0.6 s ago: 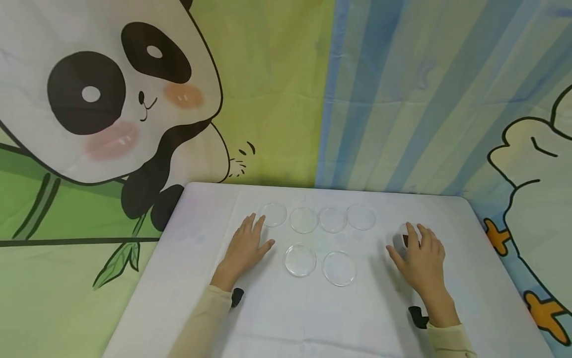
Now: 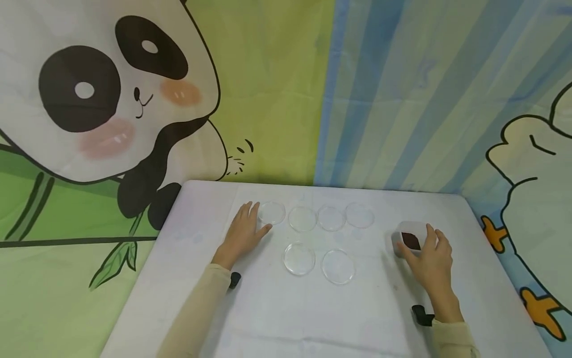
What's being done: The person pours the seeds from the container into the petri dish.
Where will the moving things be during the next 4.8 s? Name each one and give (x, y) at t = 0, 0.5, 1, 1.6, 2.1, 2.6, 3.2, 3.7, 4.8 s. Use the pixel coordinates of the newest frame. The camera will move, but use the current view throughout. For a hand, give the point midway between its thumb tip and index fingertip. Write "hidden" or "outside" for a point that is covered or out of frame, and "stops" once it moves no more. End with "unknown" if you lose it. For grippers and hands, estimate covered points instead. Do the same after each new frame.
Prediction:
clear plastic seed container: (412, 239) (412, 239) (413, 239) (401, 232) (379, 217) (347, 203) (321, 198) (299, 196) (285, 198)
right hand: (414, 237) (418, 240) (419, 242) (406, 231) (382, 217) (350, 203) (321, 198) (299, 197) (283, 199)

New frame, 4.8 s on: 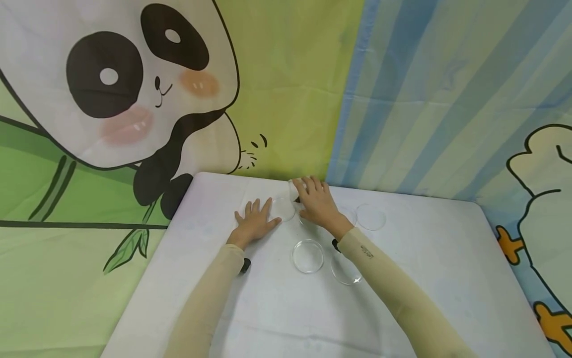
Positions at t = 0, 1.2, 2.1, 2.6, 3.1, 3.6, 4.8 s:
clear plastic seed container: (299, 196) (296, 195) (295, 195) (295, 195) (295, 196) (299, 197) (340, 199)
right hand: (295, 197) (292, 197) (291, 198) (290, 198) (291, 199) (295, 197) (341, 199)

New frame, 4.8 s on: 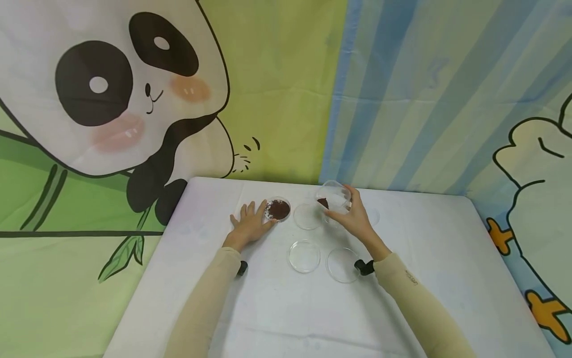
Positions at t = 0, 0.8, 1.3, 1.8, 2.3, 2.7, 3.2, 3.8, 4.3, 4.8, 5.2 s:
clear plastic seed container: (333, 198) (374, 207) (391, 209) (410, 215) (417, 221) stops
right hand: (333, 198) (380, 207) (401, 209) (420, 213) (426, 217) (428, 220) (427, 222) (432, 218) (416, 211) (388, 208) (358, 206)

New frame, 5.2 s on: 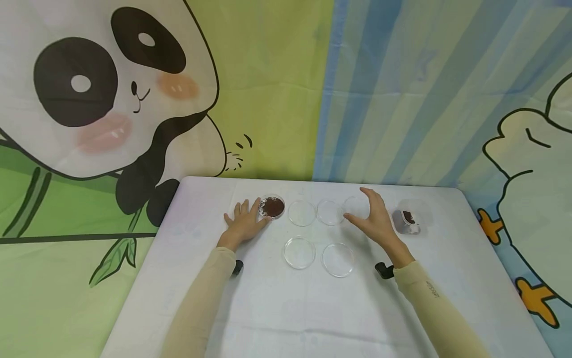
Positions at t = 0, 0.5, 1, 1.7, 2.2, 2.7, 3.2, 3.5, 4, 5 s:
clear petri dish lid: (302, 213) (302, 213) (302, 213) (302, 213) (301, 212) (299, 211) (298, 209) (297, 207) (295, 203) (284, 198)
right hand: (352, 202) (325, 204) (307, 211) (302, 214) (300, 213) (299, 211) (295, 208) (293, 205) (289, 201) (276, 193)

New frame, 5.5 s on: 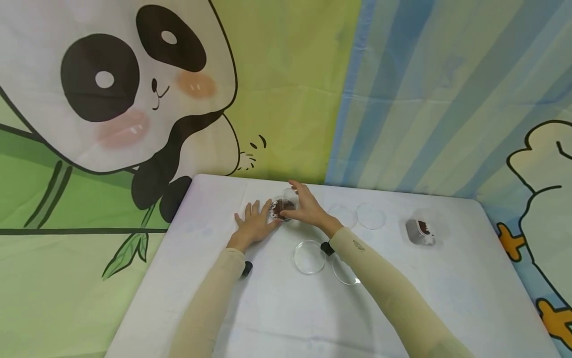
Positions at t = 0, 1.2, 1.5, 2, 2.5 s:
right hand: (282, 197) (273, 201) stops

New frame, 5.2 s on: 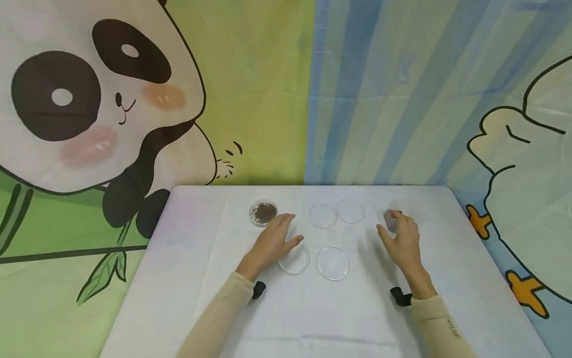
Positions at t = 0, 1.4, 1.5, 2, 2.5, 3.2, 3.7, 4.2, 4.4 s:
clear plastic seed container: (400, 217) (400, 217) (400, 217) (402, 217) (399, 216) (382, 208) (375, 208) (364, 206) (358, 205)
left hand: (295, 227) (315, 213) (315, 213) unknown
right hand: (384, 221) (410, 216) (409, 216) (408, 214) (404, 214) (387, 209) (379, 209) (367, 207) (361, 206)

